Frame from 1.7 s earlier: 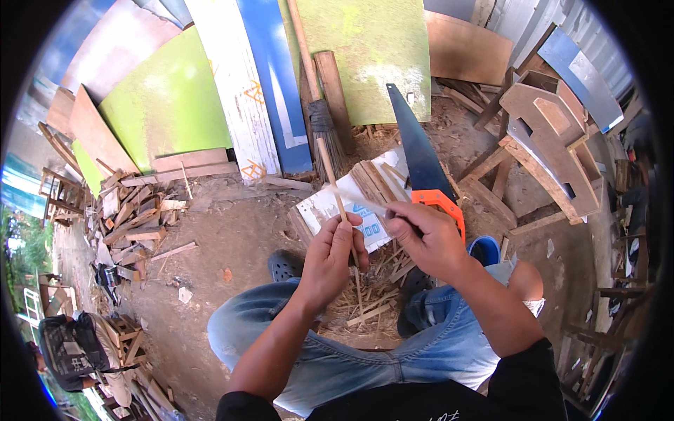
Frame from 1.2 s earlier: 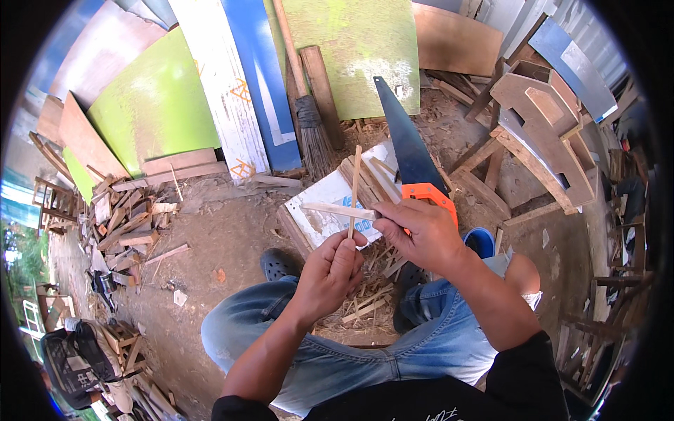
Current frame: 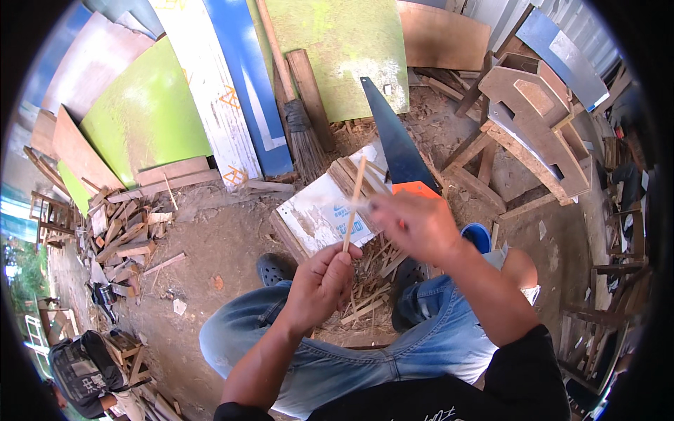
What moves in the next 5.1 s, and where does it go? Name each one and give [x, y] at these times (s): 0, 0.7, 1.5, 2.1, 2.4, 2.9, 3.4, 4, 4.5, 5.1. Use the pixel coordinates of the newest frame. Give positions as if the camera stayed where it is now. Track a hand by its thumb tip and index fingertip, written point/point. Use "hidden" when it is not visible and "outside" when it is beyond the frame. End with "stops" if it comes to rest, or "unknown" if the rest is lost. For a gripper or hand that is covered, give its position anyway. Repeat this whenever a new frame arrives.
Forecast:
thin bamboo stick: [352, 215] [344, 212] [342, 211] [340, 212] [357, 217] [362, 216] [362, 217] [341, 205] [351, 211] [357, 214]
knife with dark handle: [369, 207] [368, 205] [368, 201] [361, 221] [404, 158] [414, 151] [420, 147] [393, 179] [409, 162] [413, 156]
left hand: [347, 254]/[361, 255] [342, 250]/[353, 248] [340, 246]/[342, 232] [338, 244]/[346, 235] [346, 252]/[355, 244] [347, 254]/[357, 244] [346, 253]/[354, 243] [338, 247]/[352, 240] [341, 252]/[361, 248] [349, 254]/[364, 254]
right hand: [379, 213]/[378, 199] [375, 214]/[375, 196] [374, 211]/[376, 193] [375, 221]/[372, 208] [404, 171]/[403, 162] [407, 165]/[407, 155] [413, 164]/[412, 156] [400, 195]/[398, 178] [409, 174]/[405, 162] [408, 175]/[407, 165]

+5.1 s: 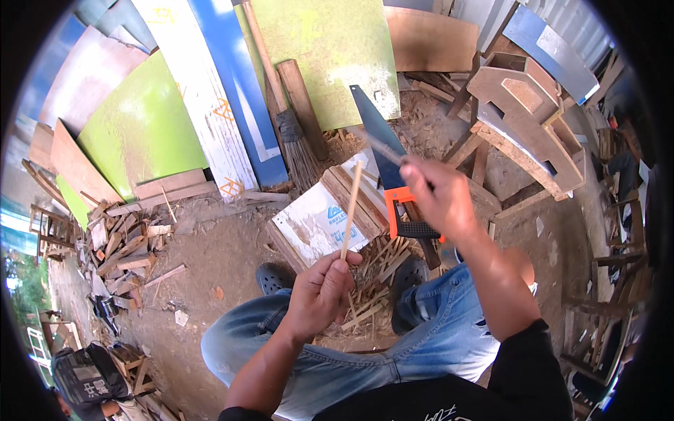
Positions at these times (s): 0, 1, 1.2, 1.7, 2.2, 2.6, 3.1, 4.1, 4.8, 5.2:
thin bamboo stick: [349, 221] [370, 234] [362, 222] [349, 220] [338, 213] [355, 220] [348, 224] [339, 213] stops
knife with dark handle: [401, 162] [395, 174] [389, 175] [378, 188] [354, 243] [401, 160] [380, 188] [376, 209] [353, 243] [411, 160]
left hand: [342, 261]/[358, 260] [356, 267]/[375, 260] [356, 263]/[369, 257] [344, 261]/[355, 259] [331, 251]/[352, 260] [338, 260]/[355, 273] [337, 261]/[351, 274] [331, 253]/[345, 267] [338, 252]/[348, 259] [337, 256]/[351, 265]
right hand: [397, 181]/[396, 171] [382, 185]/[384, 201] [383, 187]/[383, 196] [384, 191]/[390, 186] [361, 248]/[365, 237] [400, 169]/[404, 171] [388, 193]/[392, 188] [380, 215]/[383, 204] [361, 243]/[366, 236] [410, 163]/[409, 167]

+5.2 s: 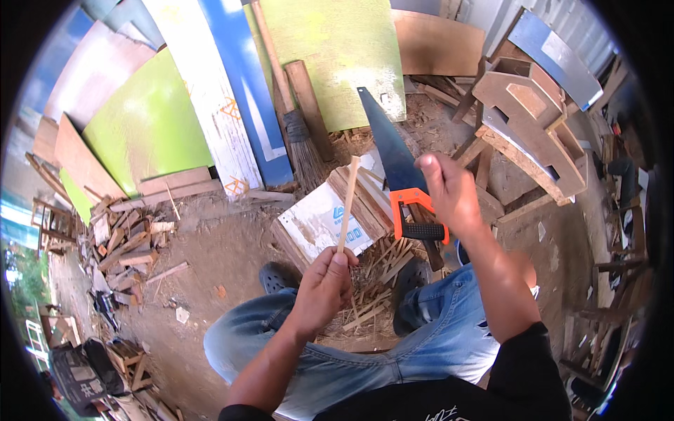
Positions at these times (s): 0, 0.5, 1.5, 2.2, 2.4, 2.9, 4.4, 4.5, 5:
thin bamboo stick: [345, 216] [350, 217] [348, 220] [349, 223] [358, 222] [375, 230] [305, 250] stops
knife with dark handle: [417, 162] [370, 217] [391, 187] [371, 222] [413, 161] [423, 158] [349, 254] [341, 258] [324, 262]
left hand: [343, 255]/[357, 265] [340, 252]/[356, 266] [331, 252]/[354, 266] [328, 254]/[356, 269] [330, 257]/[357, 272] [352, 262]/[375, 275] [313, 253]/[306, 243] [309, 252]/[302, 241] [302, 250]/[296, 241]
right hand: [417, 165]/[416, 169] [373, 227]/[379, 216] [397, 196]/[399, 190] [378, 223]/[381, 216] [411, 171]/[409, 178] [423, 160]/[408, 173] [352, 264]/[351, 252] [344, 271]/[343, 258] [338, 272]/[336, 261]

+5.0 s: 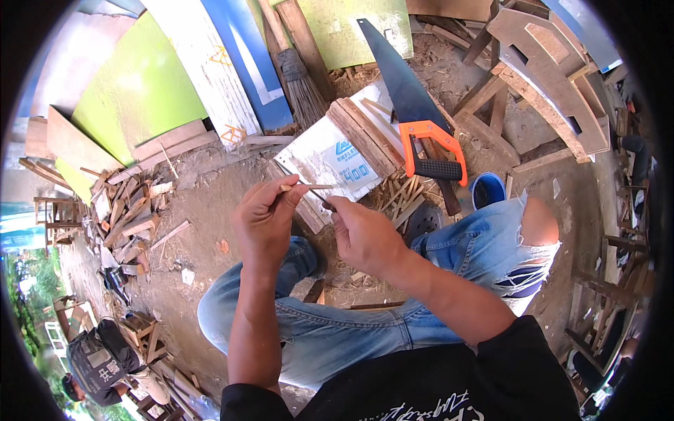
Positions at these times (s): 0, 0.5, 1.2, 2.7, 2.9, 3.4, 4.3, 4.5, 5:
thin bamboo stick: [298, 187] [298, 188] [296, 191] [354, 163] [343, 160] [353, 165] [355, 168] [356, 167] [356, 161]
knife with dark handle: [326, 204] [329, 201] [350, 201] [372, 176] [396, 146] [397, 127] [387, 159] [400, 136] [395, 141]
left hand: [299, 191]/[292, 181] [296, 193]/[290, 182] [294, 193]/[287, 183] [348, 204]/[358, 208] [345, 198]/[356, 206] [343, 210]/[356, 214] [346, 210]/[343, 207] [345, 210]/[341, 213] [345, 211]/[356, 212]
right hand: [342, 215]/[340, 203] [342, 214]/[338, 202] [346, 219]/[344, 206] [364, 178]/[359, 186] [394, 153]/[384, 147] [393, 149]/[393, 140] [395, 166]/[395, 163] [404, 144]/[406, 142] [394, 155]/[394, 137]

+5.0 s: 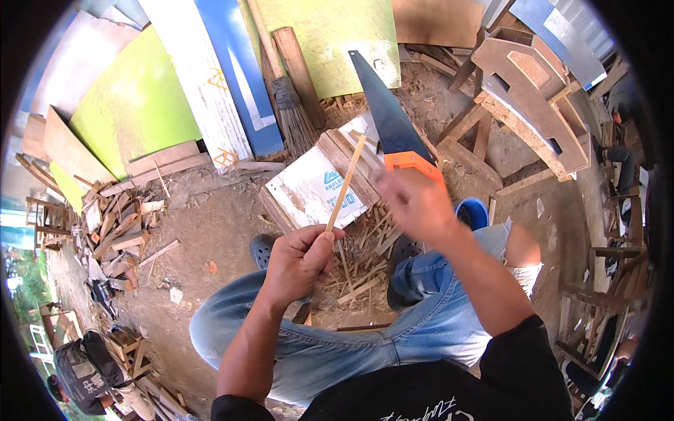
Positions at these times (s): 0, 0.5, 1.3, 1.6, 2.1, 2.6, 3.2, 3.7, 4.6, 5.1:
thin bamboo stick: [343, 191] [343, 186] [295, 192] [324, 196] [336, 206] [333, 204] [337, 214] [334, 211] [338, 211] [328, 202]
knife with dark handle: [379, 172] [413, 143] [362, 202] [353, 214] [377, 177] [354, 217] [381, 161] [364, 192] [383, 150] [359, 204]
left hand: [332, 237]/[342, 238] [316, 227]/[323, 220] [296, 190]/[316, 185] [321, 215]/[338, 225] [330, 223]/[345, 237] [322, 220]/[340, 232] [321, 225]/[333, 244] [316, 221]/[330, 240] [326, 226]/[344, 243] [325, 219]/[341, 228]
right hand: [378, 185]/[379, 168] [404, 159]/[399, 165] [351, 224]/[353, 219] [359, 225]/[358, 206] [381, 187]/[383, 175] [362, 227]/[365, 212] [381, 176]/[384, 166] [370, 192]/[372, 179] [393, 166]/[394, 155] [369, 212]/[372, 197]

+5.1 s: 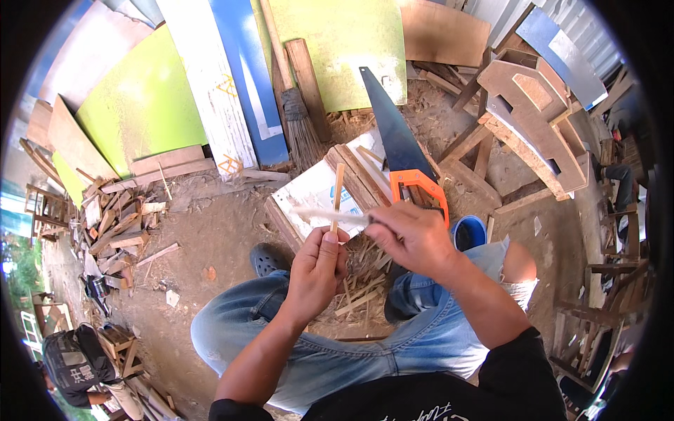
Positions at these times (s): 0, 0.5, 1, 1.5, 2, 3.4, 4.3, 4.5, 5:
thin bamboo stick: [336, 216] [342, 225] [344, 220] [344, 224] [345, 222] [257, 190] [357, 168] [333, 172] [355, 166]
knife with dark handle: [365, 219] [385, 187] [361, 222] [386, 184] [394, 175] [363, 159] hidden hidden [371, 168]
white sandpaper piece with blue print: [342, 205] [342, 205] [342, 205] [342, 205] [342, 205] [342, 205] [352, 192] [376, 193] [393, 220]
left hand: [333, 232]/[347, 241] [340, 237]/[353, 247] [343, 239]/[353, 246] [346, 242]/[349, 243] [348, 240]/[348, 238] [256, 194]/[266, 185] [343, 215]/[354, 208] [321, 204]/[325, 197] [302, 187]/[292, 168]
right hand: [375, 227]/[379, 213] [389, 199]/[391, 191] [370, 229]/[373, 215] [389, 194]/[391, 183] [400, 186]/[403, 176] [345, 199]/[347, 185] [352, 160]/[346, 157] [374, 155]/[382, 138] [373, 196]/[383, 196]

